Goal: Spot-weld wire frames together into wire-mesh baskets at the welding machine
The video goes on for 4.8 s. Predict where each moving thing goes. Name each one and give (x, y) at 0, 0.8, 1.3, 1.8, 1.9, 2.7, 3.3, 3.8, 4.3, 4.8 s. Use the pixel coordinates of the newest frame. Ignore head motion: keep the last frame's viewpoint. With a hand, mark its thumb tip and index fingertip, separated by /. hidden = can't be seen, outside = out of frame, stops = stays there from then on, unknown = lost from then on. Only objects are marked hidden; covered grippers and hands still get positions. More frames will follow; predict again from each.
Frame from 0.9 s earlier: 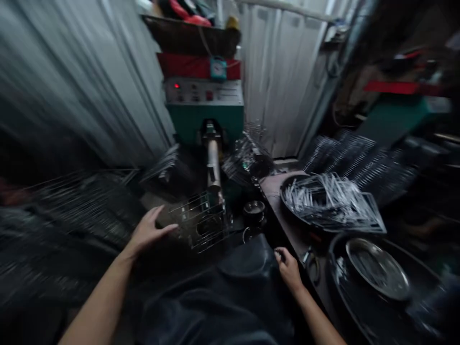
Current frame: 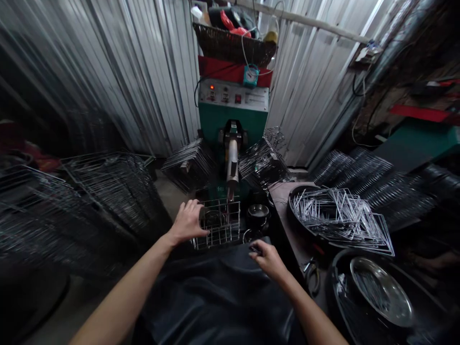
wire-mesh basket: (218, 224) (223, 233) (224, 234) (227, 232) (229, 228) (228, 222) (229, 211) (230, 209) stops
bunch of short metal rods: (255, 249) (225, 233) (225, 240) (226, 233) (228, 230) (229, 218) (240, 205) (237, 203) (269, 241) hidden
left hand: (207, 230)/(204, 207) (216, 242)/(215, 216) (219, 241)/(216, 215) (221, 235)/(220, 213) (221, 233)/(221, 211) (223, 219)/(224, 203) (226, 208)/(225, 192) (229, 203)/(227, 189) (215, 207)/(206, 189) (220, 181)/(217, 177)
right hand: (251, 253)/(249, 251) (228, 240)/(224, 240) (225, 246)/(222, 241) (231, 238)/(225, 236) (232, 235)/(227, 233) (232, 221)/(228, 220) (241, 209)/(237, 206) (239, 201)/(237, 201) (269, 242)/(261, 239) (251, 188)/(249, 188)

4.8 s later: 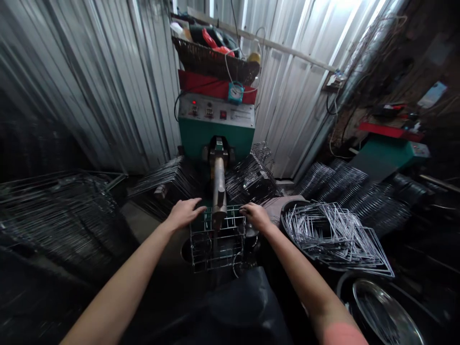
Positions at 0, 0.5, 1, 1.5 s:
wire-mesh basket: (218, 237) (219, 226) (226, 231) (175, 294)
left hand: (205, 206)/(201, 200) (209, 201)/(206, 204) (209, 215)/(210, 220) (108, 316)/(105, 333)
right hand: (242, 212)/(239, 211) (225, 203)/(225, 204) (228, 212)/(229, 214) (215, 245)/(221, 250)

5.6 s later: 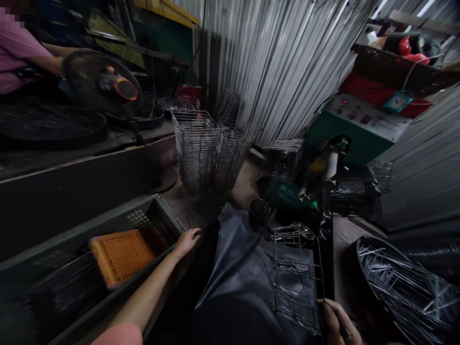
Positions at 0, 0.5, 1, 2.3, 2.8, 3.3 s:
left hand: (198, 236)/(201, 231) (185, 257)/(188, 252) (183, 269)/(186, 265) unknown

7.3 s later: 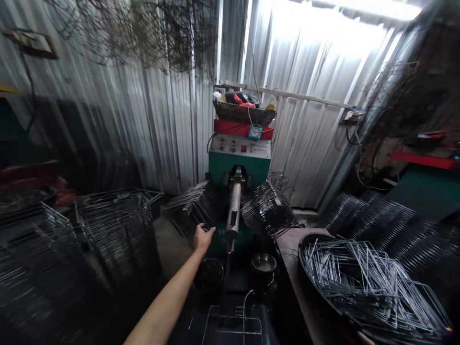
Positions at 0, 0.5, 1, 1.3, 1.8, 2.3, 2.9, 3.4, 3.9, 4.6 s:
wire grid panel with hook: (234, 326) (234, 326) (234, 326) outside outside outside outside outside outside outside
bent rectangular wire frame: hidden (136, 221) (146, 328) (117, 319) (165, 340) (166, 339) outside (139, 341) (184, 327) outside
left hand: (215, 226)/(204, 225) (144, 243)/(136, 227) (129, 333)/(128, 305) (121, 333)/(132, 311) outside/(174, 342) outside/(174, 341) outside outside/(127, 334) outside/(138, 333) outside/(174, 337)

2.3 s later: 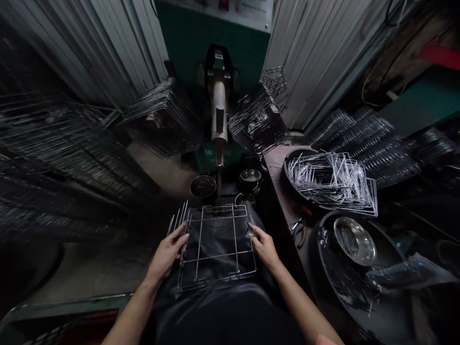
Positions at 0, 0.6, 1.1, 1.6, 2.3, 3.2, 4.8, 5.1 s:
wire grid panel with hook: (218, 245) (217, 247) (217, 248) (217, 251) (215, 243) (217, 245) (225, 249) (223, 265)
bent rectangular wire frame: (178, 223) (177, 228) (154, 224) (186, 214) (215, 239) (217, 243) (225, 246) (223, 254)
left hand: (190, 234)/(186, 223) (190, 242)/(185, 228) (152, 234)/(141, 224) (134, 243)/(140, 225) (187, 233)/(184, 222) (189, 239)/(187, 226) (190, 227)/(193, 220) (167, 266)/(169, 231)
right hand: (250, 234)/(247, 223) (247, 239)/(246, 225) (258, 231)/(257, 221) (245, 217)/(242, 200) (247, 228)/(244, 212) (249, 234)/(246, 218) (262, 217)/(261, 212) (265, 220)/(266, 215)

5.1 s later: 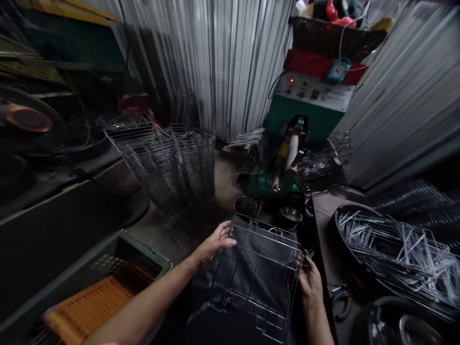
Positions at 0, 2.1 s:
wire grid panel with hook: (255, 278) (260, 240)
bent rectangular wire frame: (257, 268) (260, 239)
right hand: (306, 257)/(307, 253) outside

